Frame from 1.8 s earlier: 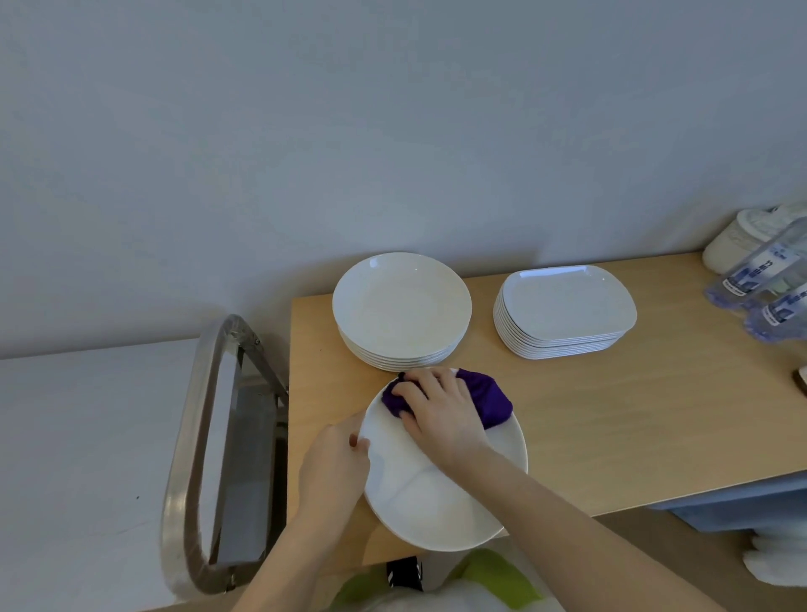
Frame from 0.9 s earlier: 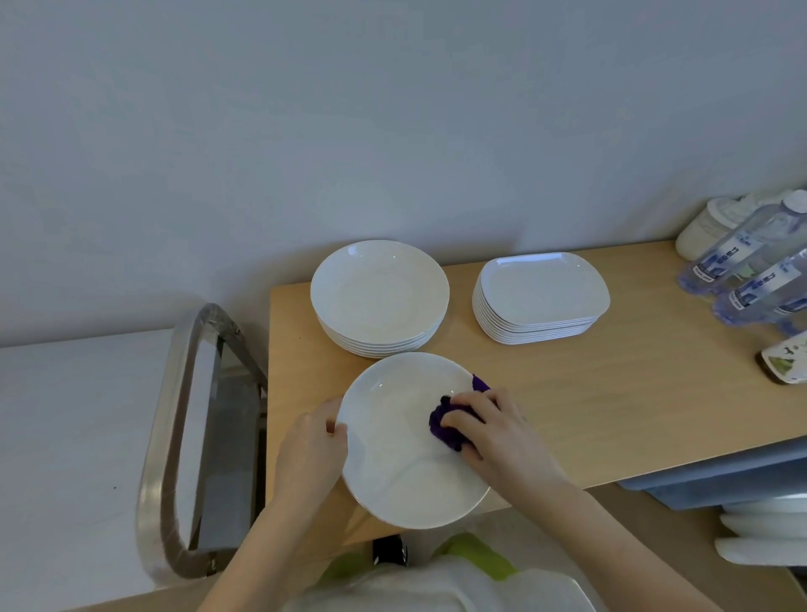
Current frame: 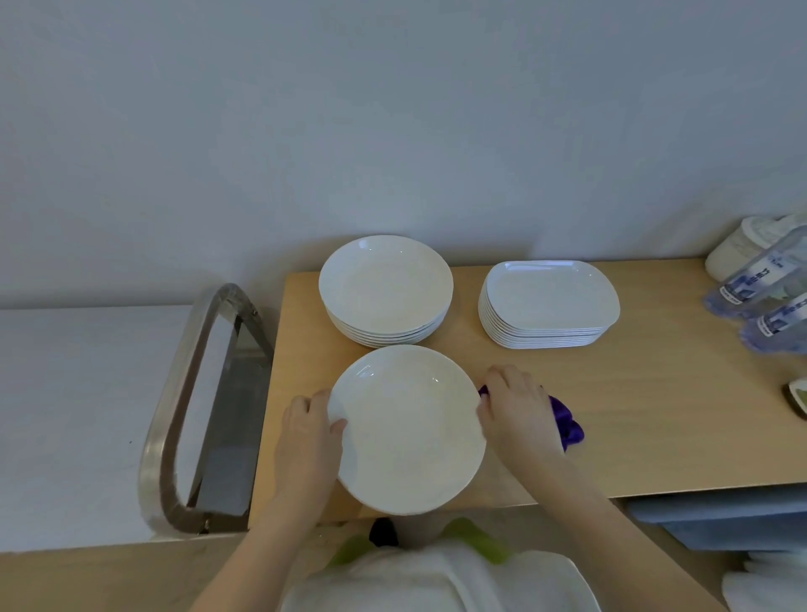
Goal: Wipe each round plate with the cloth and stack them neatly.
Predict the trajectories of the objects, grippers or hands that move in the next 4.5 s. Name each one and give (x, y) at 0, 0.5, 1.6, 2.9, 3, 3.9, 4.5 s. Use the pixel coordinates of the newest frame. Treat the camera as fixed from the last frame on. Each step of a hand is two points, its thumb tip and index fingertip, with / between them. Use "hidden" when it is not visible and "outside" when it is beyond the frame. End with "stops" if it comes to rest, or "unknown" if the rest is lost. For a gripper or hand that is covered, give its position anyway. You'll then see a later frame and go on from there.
purple cloth: (555, 421) (543, 408) (543, 408) (543, 408) (543, 408) (543, 408) (525, 418)
round white plate: (406, 429) (400, 430) (394, 342) (383, 283) stops
left hand: (339, 415)/(330, 388) (328, 408)/(324, 385) (308, 326)/(320, 309) (375, 333)/(386, 317) (375, 327)/(387, 312) (379, 310)/(384, 309) (346, 390)/(345, 369)
right hand: (486, 393)/(480, 379) (405, 509)/(401, 455) (439, 392)/(424, 397) (398, 337)/(393, 315) (395, 335)/(393, 313) (393, 322)/(390, 315) (507, 383)/(503, 365)

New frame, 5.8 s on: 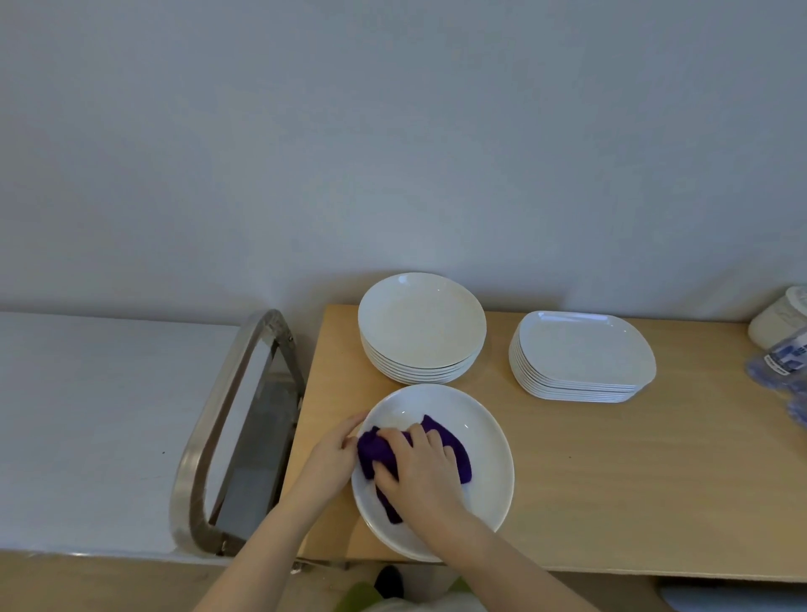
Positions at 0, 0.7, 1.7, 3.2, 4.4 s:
purple cloth: (412, 459) (453, 426) (456, 478) (556, 446) (577, 456)
left hand: (359, 434)/(377, 410) (368, 442)/(376, 412) (383, 448)/(377, 412) (359, 426)/(366, 399) (361, 431)/(361, 415)
right hand: (377, 454)/(381, 432) (441, 418)/(448, 397) (427, 519)/(416, 499) (553, 425)/(549, 406) (496, 443)/(496, 420)

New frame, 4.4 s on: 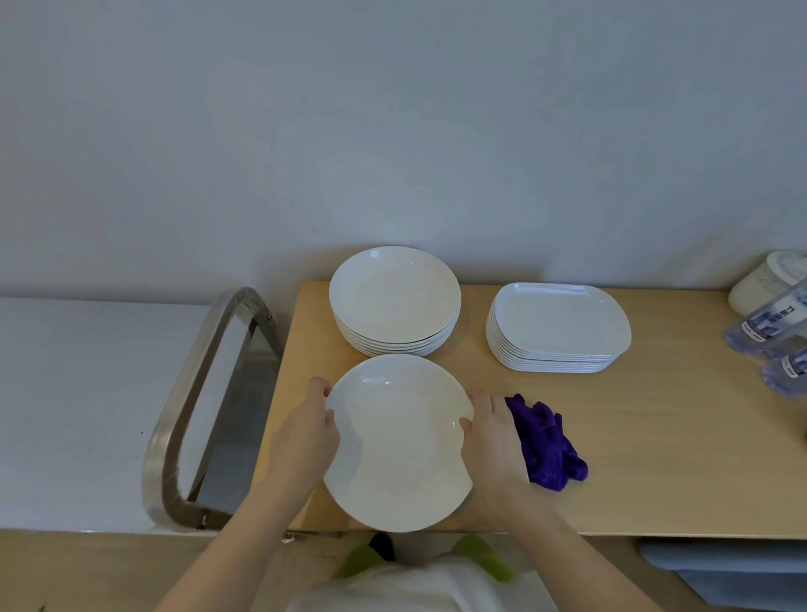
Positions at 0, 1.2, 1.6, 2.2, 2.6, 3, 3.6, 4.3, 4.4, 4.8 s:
purple cloth: (545, 444) (545, 444) (545, 444) (545, 444) (545, 444) (545, 444) (545, 444) (527, 424) (525, 424) (511, 401)
round white plate: (398, 442) (394, 315) (395, 306) (393, 301) (394, 292) stops
left hand: (331, 407)/(331, 392) (320, 305)/(322, 292) (325, 300)/(327, 290) (329, 294)/(337, 291) (389, 329)/(387, 330) (392, 312)/(390, 322) (381, 342)/(389, 334) (345, 418)/(340, 385) (344, 418)/(341, 386) (336, 415)/(344, 388)
right hand: (468, 416)/(469, 393) (413, 379)/(407, 360) (397, 355)/(400, 338) (393, 341)/(396, 332) (393, 337)/(397, 330) (396, 331)/(397, 318) (412, 359)/(409, 340) (518, 459)/(522, 424) (510, 464)/(530, 421) (502, 406)/(527, 380)

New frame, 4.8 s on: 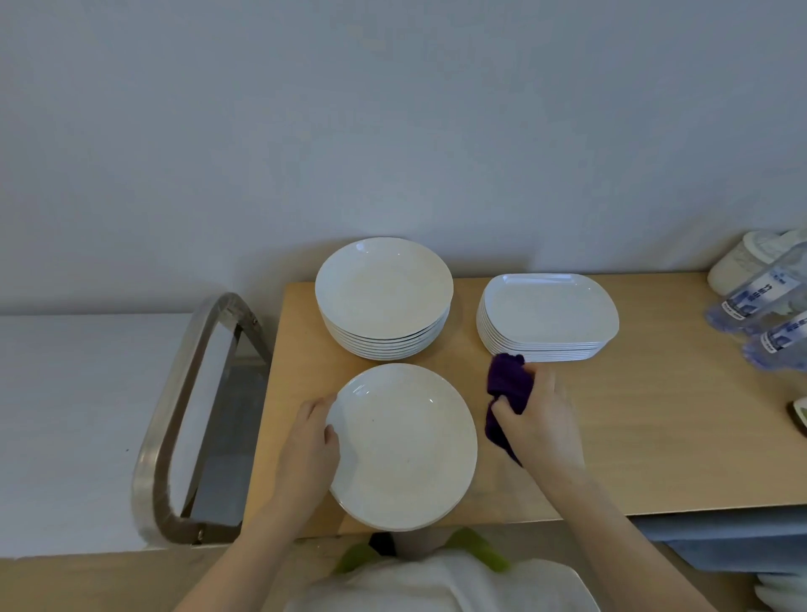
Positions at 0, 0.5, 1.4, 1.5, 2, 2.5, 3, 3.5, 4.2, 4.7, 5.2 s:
purple cloth: (509, 397) (408, 392) (434, 446) (427, 429) (376, 413) (437, 403) (432, 434) (361, 449) (447, 429) (483, 393) (516, 416)
left hand: (331, 419)/(337, 391) (331, 413)/(336, 391) (339, 410)/(338, 390) (335, 410)/(338, 390) (332, 409)/(337, 390) (334, 410)/(336, 391) (329, 408)/(334, 391) (318, 413)/(345, 398) (334, 410)/(337, 389) (342, 422)/(343, 383) (414, 499)/(415, 453)
right hand: (498, 400)/(521, 372) (405, 388)/(418, 355) (432, 486)/(422, 455) (440, 454)/(435, 426) (359, 427)/(352, 403) (432, 416)/(415, 385) (418, 420)/(418, 394) (341, 446)/(341, 427) (430, 446)/(409, 424) (491, 391)/(488, 364) (425, 431)/(423, 405)

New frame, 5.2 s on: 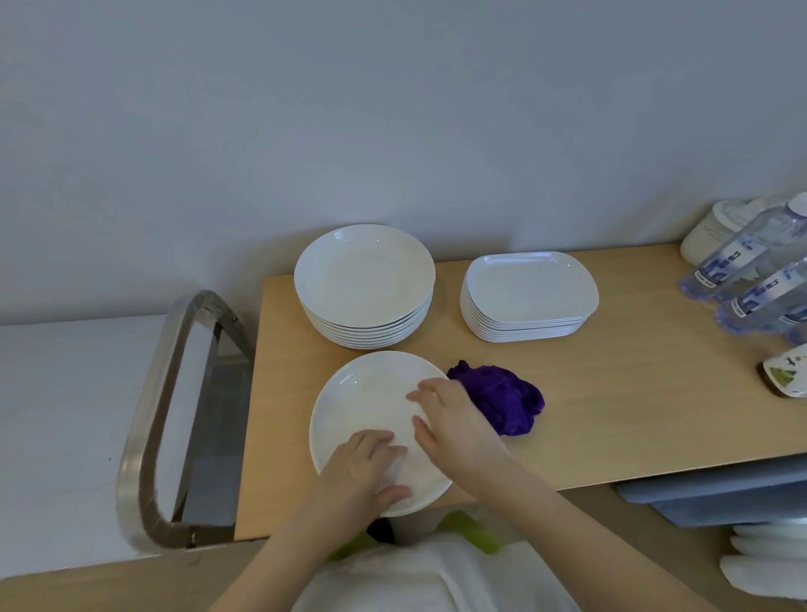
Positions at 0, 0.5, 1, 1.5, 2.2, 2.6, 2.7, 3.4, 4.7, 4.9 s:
round white plate: (385, 433) (386, 433) (386, 433) (391, 424) (394, 421) (381, 353) (377, 332) (366, 279) (364, 272) (364, 271)
left hand: (409, 483)/(407, 438) (398, 549)/(395, 488) (390, 531)/(378, 480) (395, 505)/(375, 492) (319, 405)/(309, 360) (290, 341)/(301, 305) (287, 322)/(303, 286) (290, 277)/(294, 251) (357, 304)/(361, 290) (358, 311)/(361, 300)
right hand: (416, 416)/(411, 391) (447, 452)/(428, 419) (455, 384)/(446, 375) (456, 378)/(453, 367) (468, 355)/(458, 342) (454, 291)/(440, 282) (445, 284)/(438, 267) (351, 322)/(360, 311) (360, 318)/(365, 302) (361, 317)/(365, 304)

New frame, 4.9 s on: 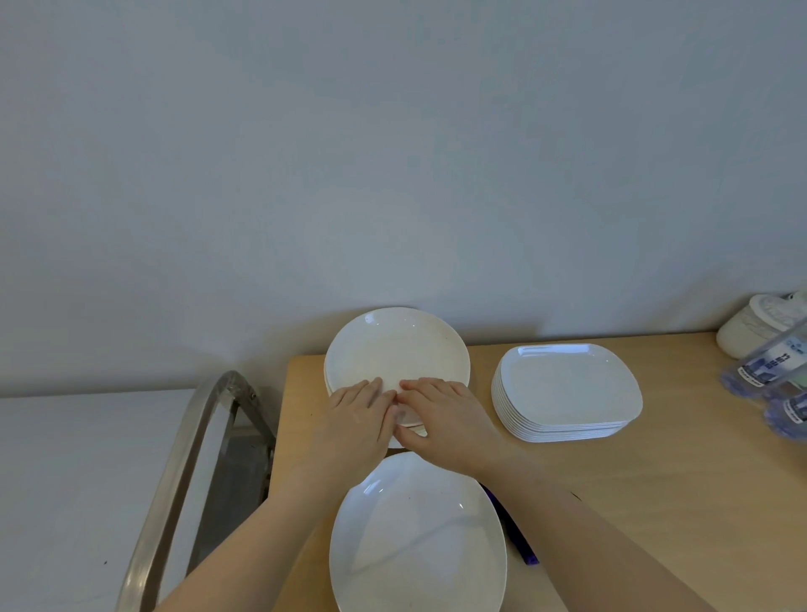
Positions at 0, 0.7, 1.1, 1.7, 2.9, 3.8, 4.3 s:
purple cloth: (516, 533) (516, 533) (516, 533) (534, 518) (447, 515) (432, 567) (466, 508)
left hand: (392, 411)/(393, 395) (391, 430)/(398, 413) (368, 508)/(358, 476) (354, 531)/(344, 489) (346, 517)/(354, 514) (345, 513)/(352, 495) (336, 516)/(348, 494)
right hand: (395, 420)/(397, 400) (442, 413)/(432, 390) (506, 486)/(498, 460) (520, 520)/(533, 476) (422, 499)/(439, 463) outside/(385, 595) (444, 519)/(424, 483)

